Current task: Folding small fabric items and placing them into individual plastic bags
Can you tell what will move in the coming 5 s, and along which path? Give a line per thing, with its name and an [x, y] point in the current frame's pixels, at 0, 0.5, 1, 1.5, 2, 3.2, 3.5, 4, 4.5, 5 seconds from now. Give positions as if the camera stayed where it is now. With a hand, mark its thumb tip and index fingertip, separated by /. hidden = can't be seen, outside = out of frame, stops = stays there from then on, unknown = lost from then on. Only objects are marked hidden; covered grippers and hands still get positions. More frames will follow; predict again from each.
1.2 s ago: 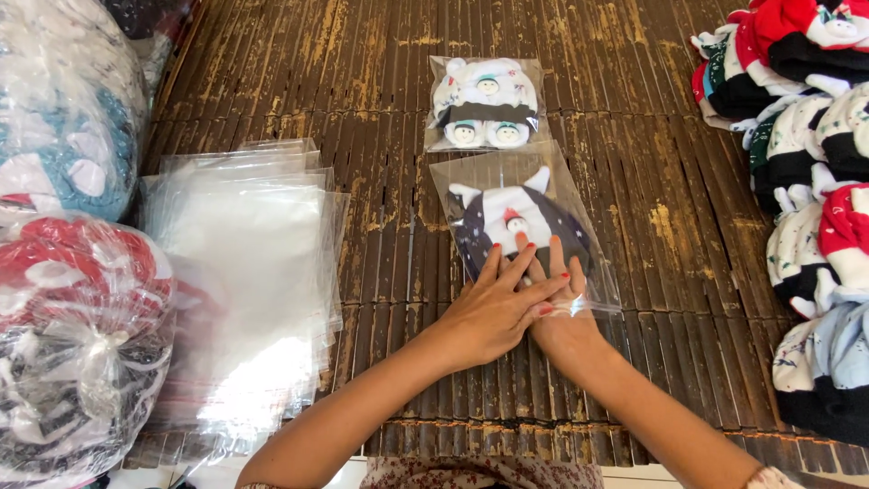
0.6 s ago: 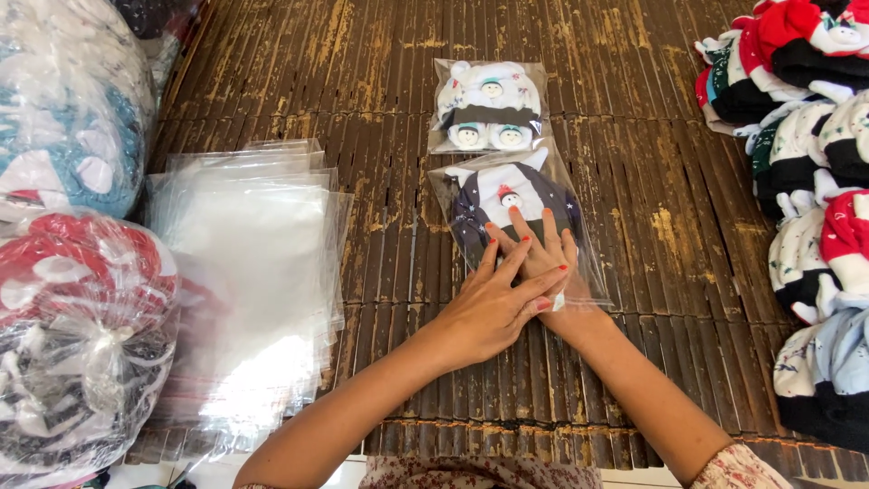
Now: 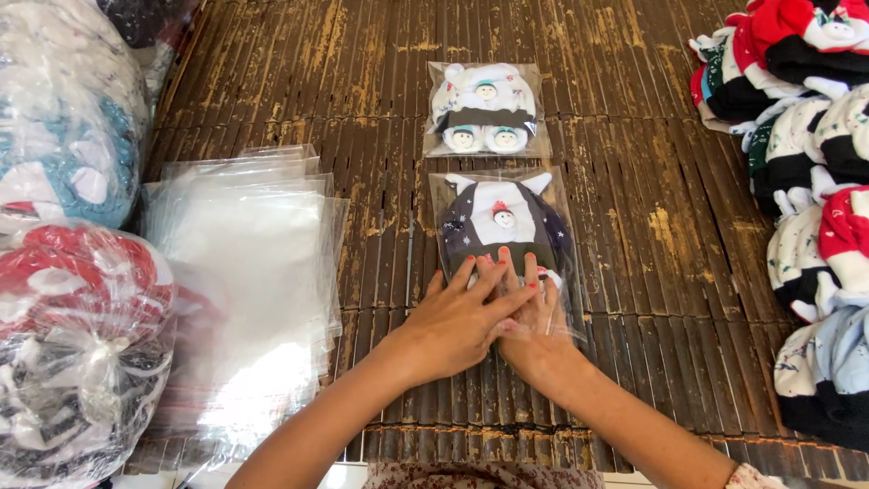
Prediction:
clear plastic bag: [505, 255] [500, 259] [509, 260] [507, 256] [505, 256] [509, 257] [510, 256] [509, 249] [506, 238] [504, 236]
left hand: [505, 322]/[529, 288] [487, 400]/[503, 334] [462, 352]/[502, 325] [506, 333]/[501, 332] [501, 340]/[498, 339] [440, 299]/[439, 294] [443, 303]/[441, 302] [445, 281]/[440, 284] [426, 287]/[435, 290] [430, 274]/[431, 271]
right hand: [492, 317]/[474, 270] [591, 360]/[578, 367] [528, 426]/[527, 419] [510, 343]/[523, 286] [506, 332]/[521, 271] [594, 280]/[592, 288] [591, 278]/[590, 294] [598, 269]/[590, 280] [583, 298]/[579, 297] [581, 266]/[579, 259]

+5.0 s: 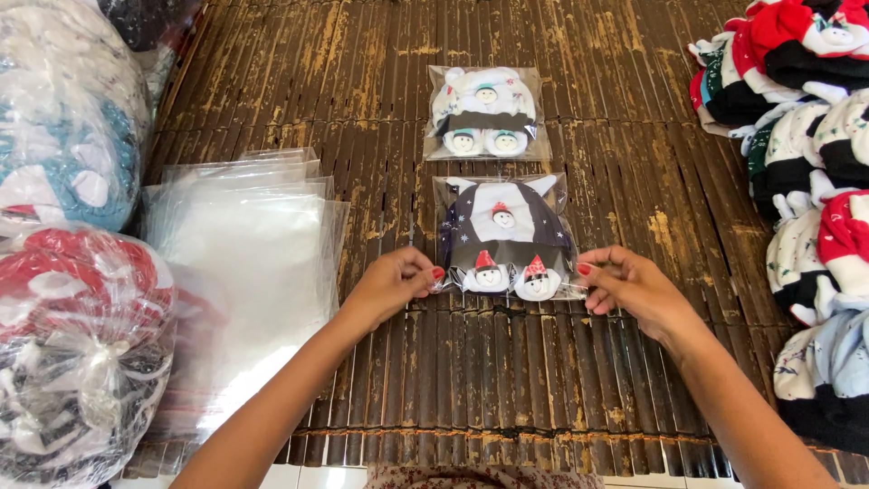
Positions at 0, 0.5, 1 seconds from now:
clear plastic bag: [506, 239] [507, 243] [510, 134]
navy and white baby hat and booties set: [505, 238] [506, 243] [510, 136]
left hand: [433, 277]/[433, 274] [447, 273]/[431, 245] [446, 174]/[451, 168]
right hand: [584, 269]/[581, 262] [577, 279]/[577, 246] [576, 174]/[573, 158]

